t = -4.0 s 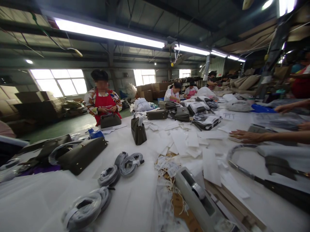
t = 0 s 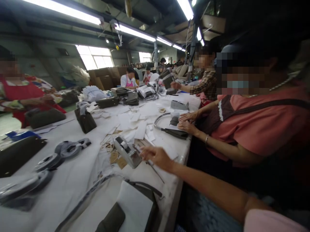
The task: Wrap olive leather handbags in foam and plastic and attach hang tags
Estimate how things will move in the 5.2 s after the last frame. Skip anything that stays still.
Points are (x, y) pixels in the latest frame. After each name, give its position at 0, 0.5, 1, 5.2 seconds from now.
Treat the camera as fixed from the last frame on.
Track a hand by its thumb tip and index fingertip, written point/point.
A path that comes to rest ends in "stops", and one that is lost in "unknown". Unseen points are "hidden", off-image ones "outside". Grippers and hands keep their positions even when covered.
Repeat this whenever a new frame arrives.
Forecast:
folded white foam pad: hidden hidden (111, 154) outside
right hand: (144, 161)/(139, 160) (141, 130)/(144, 128) (125, 152)/(120, 144) unknown

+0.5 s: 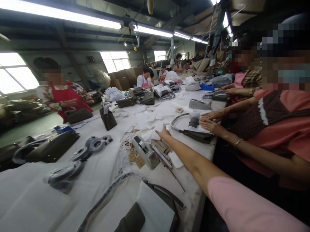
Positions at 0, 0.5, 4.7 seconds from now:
folded white foam pad: hidden (130, 154) outside
right hand: (157, 130)/(160, 129) (144, 154)/(139, 145) unknown

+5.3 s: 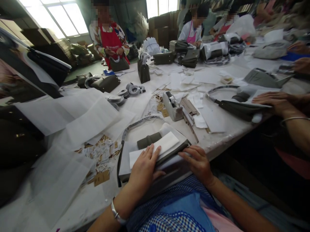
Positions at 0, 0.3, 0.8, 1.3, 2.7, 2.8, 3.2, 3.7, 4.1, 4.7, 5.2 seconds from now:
olive leather handbag: (153, 152) (152, 153) (153, 152) (155, 150) (150, 152) (152, 150) (153, 153) (151, 153) (145, 151) (125, 144) (121, 144)
thin white foam sheet: (165, 134) (165, 134) (165, 134) (165, 134) (165, 134) (165, 134) (165, 134) (165, 134) (150, 129) (107, 131) (105, 128)
folded white foam pad: (154, 150) (154, 150) (155, 149) (157, 149) (152, 152) (153, 152) (154, 151) (152, 151) (138, 150) hidden hidden
white foam roll: (170, 165) (169, 165) (170, 165) hidden hidden hidden hidden hidden (168, 144) (123, 151) (119, 150)
left hand: (161, 171)/(159, 147) (155, 168)/(159, 148) (157, 166)/(160, 148) (159, 161)/(162, 149) (155, 162)/(166, 150) (156, 162)/(166, 150) (158, 162)/(165, 150) (156, 162)/(162, 151) (153, 161)/(144, 150) (124, 161)/(106, 159) (123, 159)/(105, 159)
right hand: (189, 156)/(178, 154) (185, 161)/(181, 153) (185, 154)/(181, 154) (178, 155)/(168, 153) (184, 151)/(177, 145) (182, 151)/(173, 147) (190, 154)/(190, 140) (182, 151)/(177, 142) (173, 149)/(169, 133) (155, 114)/(150, 116) (166, 137)/(160, 135)

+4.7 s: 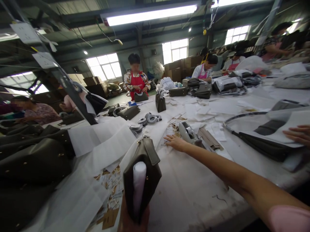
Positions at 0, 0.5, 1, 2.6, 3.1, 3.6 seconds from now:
olive leather handbag: (141, 177) (138, 177) (130, 175) (123, 178) (124, 178) (127, 175)
white foam roll: (139, 186) (136, 183) (126, 181) (118, 181) (120, 178) (124, 176)
long translucent plastic strip: hidden (166, 163) (186, 195) (186, 162) (253, 46) (249, 100)
left hand: (139, 200)/(122, 193) (139, 197)/(121, 193) (138, 195)/(120, 191) (129, 195)/(113, 192) (131, 191)/(115, 189) (138, 190)/(118, 185)
right hand: (171, 145)/(166, 146) (185, 174)/(178, 171) (158, 171)/(158, 157) (181, 161)/(188, 167) (273, 32)/(242, 41) (251, 53)/(236, 60)

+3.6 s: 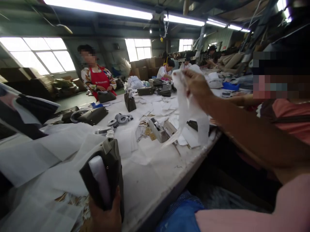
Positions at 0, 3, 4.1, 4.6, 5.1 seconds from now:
olive leather handbag: (103, 177) (136, 171) (136, 172) (140, 176) (142, 178)
thin white foam sheet: hidden (125, 163) (124, 174) (134, 160) (145, 156)
folded white foam pad: hidden (123, 173) (123, 181) (128, 178) (140, 175)
white foam roll: (100, 179) (137, 175) (140, 173) (150, 170) (166, 168)
long translucent plastic strip: (183, 100) (175, 156) (162, 166) (171, 187) (169, 193)
left hand: (117, 185)/(95, 190) (135, 186)/(122, 173) (134, 189)/(122, 178) (138, 189)/(131, 177) (146, 187)/(149, 173)
right hand: (179, 72)/(174, 74) (181, 149)/(180, 151) (155, 147)/(151, 149) (158, 180)/(155, 171) (172, 155)/(168, 155)

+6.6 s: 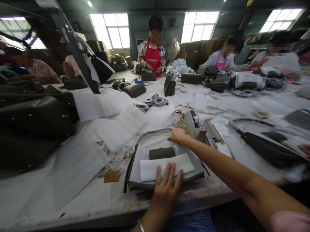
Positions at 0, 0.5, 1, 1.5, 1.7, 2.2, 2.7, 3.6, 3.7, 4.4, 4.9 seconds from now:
long translucent plastic strip: (172, 140) (175, 135) (181, 139) (177, 134) (175, 130) (186, 162) (189, 163) (188, 167) (188, 169) (191, 177) (192, 183)
right hand: (167, 135)/(168, 132) (172, 137)/(174, 135) (178, 143)/(179, 141) (175, 126)/(173, 128) (173, 117)/(171, 119) (203, 179)/(189, 176) (210, 192)/(198, 185) (211, 195)/(198, 189) (210, 193)/(197, 189) (177, 157)/(171, 147) (173, 159)/(175, 153)

